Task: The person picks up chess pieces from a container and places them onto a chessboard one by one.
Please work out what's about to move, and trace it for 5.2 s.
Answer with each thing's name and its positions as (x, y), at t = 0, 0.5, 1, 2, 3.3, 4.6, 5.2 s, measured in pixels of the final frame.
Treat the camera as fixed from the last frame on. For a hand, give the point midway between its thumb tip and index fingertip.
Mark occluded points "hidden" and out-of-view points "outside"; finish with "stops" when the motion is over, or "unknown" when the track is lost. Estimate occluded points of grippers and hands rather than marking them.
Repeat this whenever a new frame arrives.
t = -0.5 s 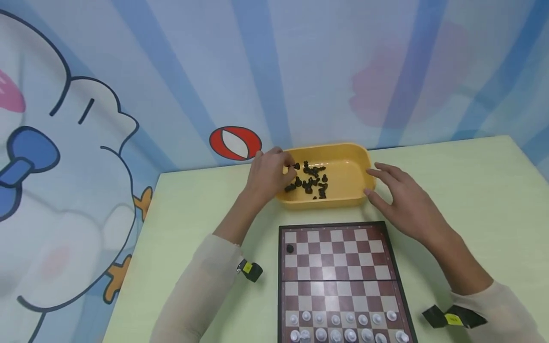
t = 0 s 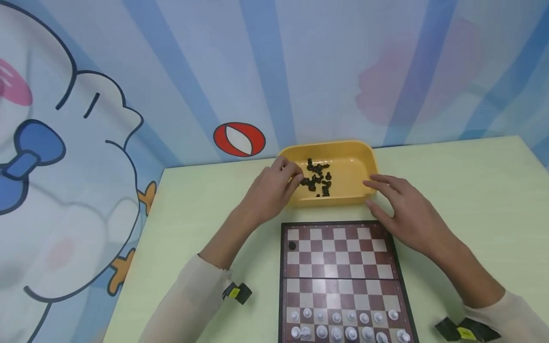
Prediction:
black chess piece: (298, 182) (296, 201) (294, 222) (294, 233) stops
left hand: (299, 179) (295, 205) (292, 219) (293, 228) (290, 196) (303, 178) (300, 178)

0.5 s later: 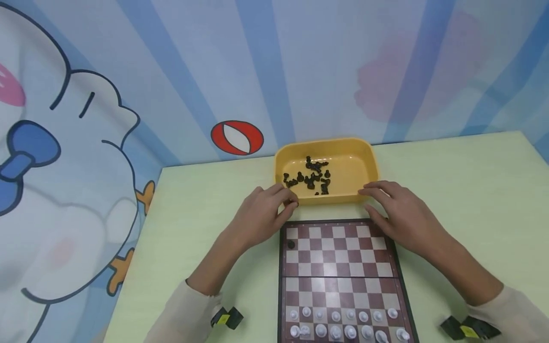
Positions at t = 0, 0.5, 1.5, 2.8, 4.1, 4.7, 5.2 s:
black chess piece: (295, 199) (294, 221) (293, 231) stops
left hand: (295, 203) (292, 218) (293, 226) (290, 195) (302, 176) (299, 176) (297, 175)

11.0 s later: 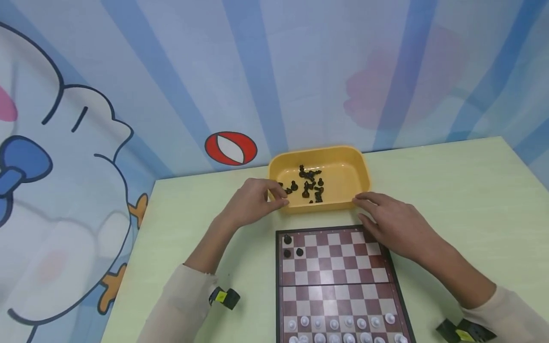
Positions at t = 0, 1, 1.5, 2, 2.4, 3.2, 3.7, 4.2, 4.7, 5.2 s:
black chess piece: (288, 191) (288, 191) (289, 191) (289, 190) (289, 189) (290, 196) (294, 203) (300, 227) (300, 238) (300, 241)
left hand: (286, 200) (281, 187) (284, 187) (283, 189) (281, 190) (289, 194) (293, 200) (298, 220) (298, 229) (298, 234)

